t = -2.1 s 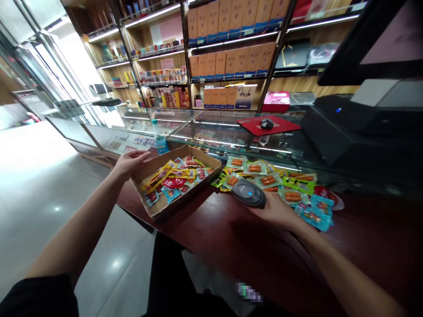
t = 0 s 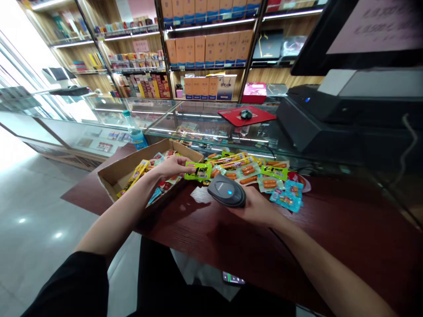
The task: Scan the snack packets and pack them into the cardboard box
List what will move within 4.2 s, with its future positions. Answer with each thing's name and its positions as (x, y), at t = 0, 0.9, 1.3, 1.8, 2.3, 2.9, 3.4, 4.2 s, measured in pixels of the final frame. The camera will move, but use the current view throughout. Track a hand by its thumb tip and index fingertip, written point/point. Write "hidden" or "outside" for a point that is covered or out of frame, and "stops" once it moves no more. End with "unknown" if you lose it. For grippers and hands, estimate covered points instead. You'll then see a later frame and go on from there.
gray handheld barcode scanner: (227, 191) (226, 193) (223, 194) (241, 180) (262, 169) (255, 177) (228, 195) (222, 201)
green sausage snack packet: (198, 171) (183, 160) (146, 168) (136, 208) hidden hidden hidden hidden
green sausage snack packet: hidden hidden hidden hidden hidden (212, 176) (195, 176) (197, 185)
small yellow sausage packet: (215, 174) (215, 174) (215, 174) (215, 174) (220, 178) (216, 203) (216, 203) hidden
left hand: (197, 172)/(195, 170) (181, 160)/(178, 158) (142, 164)/(142, 161) (193, 166)/(192, 163) (218, 191)/(222, 174) (221, 180)/(223, 175) (195, 180)/(192, 173) (195, 187)/(193, 181)
right hand: (226, 207)/(220, 192) (226, 208)/(219, 194) (221, 209)/(215, 193) (239, 193)/(235, 181) (258, 183)/(256, 177) (255, 192)/(247, 177) (228, 212)/(221, 200) (223, 217)/(218, 209)

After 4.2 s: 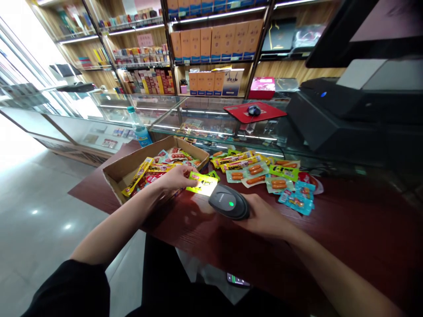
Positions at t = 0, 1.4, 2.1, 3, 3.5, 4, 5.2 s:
gray handheld barcode scanner: (229, 202) (272, 174) (273, 175) (239, 193) (240, 192) (239, 191) (275, 178)
small yellow sausage packet: hidden (229, 199) (219, 185) (203, 180) (202, 181) (159, 170) hidden
left hand: (200, 186)/(199, 180) (235, 209)/(231, 194) (224, 188)/(224, 186) (200, 180)/(199, 177) (198, 181)/(200, 179) (159, 164)/(158, 162) (209, 183)/(221, 182)
right hand: (230, 218)/(225, 210) (269, 190)/(263, 180) (270, 191)/(264, 179) (240, 210)/(232, 197) (240, 210)/(232, 194) (238, 206)/(232, 193) (275, 196)/(270, 187)

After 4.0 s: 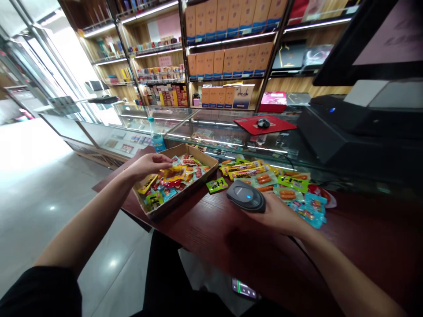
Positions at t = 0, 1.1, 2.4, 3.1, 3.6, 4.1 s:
gray handheld barcode scanner: (246, 196) (282, 187) (250, 194) (248, 196) (245, 196) (303, 174)
green sausage snack packet: (217, 185) (223, 183) (221, 179) (215, 170) (162, 194) hidden
left hand: (173, 167)/(172, 165) (217, 189)/(229, 189) (218, 178)/(214, 173) (210, 168)/(207, 165) (163, 157)/(163, 155) (234, 168)/(231, 165)
right hand: (244, 210)/(239, 198) (281, 203)/(276, 195) (248, 209)/(242, 195) (247, 211)/(240, 195) (244, 212)/(238, 197) (293, 188)/(290, 178)

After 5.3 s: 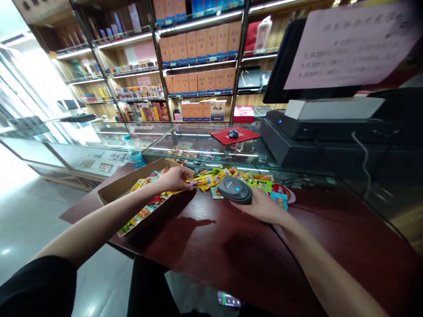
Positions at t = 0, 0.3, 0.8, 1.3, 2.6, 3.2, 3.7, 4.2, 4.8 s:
gray handheld barcode scanner: (235, 189) (225, 197) (225, 199) (224, 198) (273, 178) (233, 192) (227, 196) (227, 197) (233, 191)
long yellow snack packet: (204, 180) (196, 186) (192, 186) (145, 209) (145, 209) hidden hidden hidden hidden
long yellow snack packet: hidden hidden hidden hidden (237, 192) (195, 191) (186, 193) (180, 189) (151, 195)
left hand: (193, 189)/(191, 182) (183, 195)/(183, 185) (179, 195)/(179, 185) (148, 188)/(146, 183) (233, 199)/(235, 196) (184, 200)/(185, 198) (170, 204)/(174, 201) (165, 200)/(167, 196) (155, 193)/(157, 191)
right hand: (232, 203)/(228, 192) (225, 211)/(220, 200) (224, 212)/(219, 199) (222, 211)/(219, 200) (269, 192)/(267, 186) (231, 207)/(228, 199) (223, 211)/(218, 197) (224, 212)/(219, 196) (228, 206)/(229, 199)

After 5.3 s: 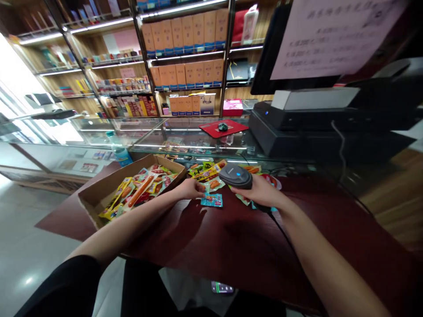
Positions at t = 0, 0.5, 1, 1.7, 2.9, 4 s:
gray handheld barcode scanner: (236, 175) (256, 177) (223, 169) (207, 176) (203, 181) (222, 179)
small blue snack packet: (211, 201) (210, 200) (195, 176) (186, 174) (150, 192) (150, 192)
green sausage snack packet: hidden hidden hidden hidden (191, 189) (203, 189)
left hand: (206, 197)/(203, 195) (213, 203)/(213, 195) (197, 180)/(197, 178) (185, 175)/(186, 172) (137, 170)/(138, 168) (196, 197)/(199, 193)
right hand: (232, 189)/(232, 185) (252, 192)/(248, 186) (219, 184)/(219, 181) (203, 188)/(200, 179) (200, 193)/(199, 185) (221, 191)/(222, 187)

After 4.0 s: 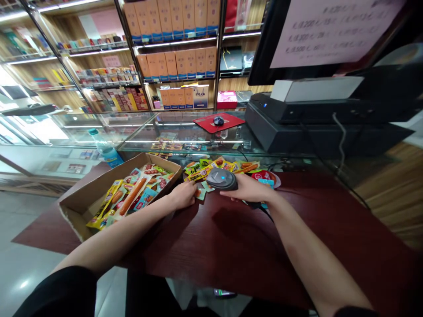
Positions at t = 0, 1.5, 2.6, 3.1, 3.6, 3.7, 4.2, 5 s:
gray handheld barcode scanner: (222, 180) (212, 180) (233, 169) (250, 165) (233, 169) (231, 170) (222, 178) (219, 179)
green sausage snack packet: (201, 189) (189, 168) hidden hidden hidden hidden hidden hidden
long yellow snack packet: hidden hidden (197, 176) (211, 169) (200, 176) (198, 176) (182, 170) (180, 168)
left hand: (194, 198)/(197, 194) (189, 170)/(185, 166) (180, 163)/(176, 162) (199, 178)/(198, 174) (193, 185)/(192, 177) (190, 181)/(189, 174) (171, 171)/(171, 165) (168, 169)/(168, 162)
right hand: (221, 194)/(222, 188) (210, 193)/(207, 183) (228, 183)/(226, 176) (246, 181)/(241, 172) (230, 185)/(227, 175) (228, 186)/(225, 177) (220, 194)/(215, 182) (217, 194)/(213, 182)

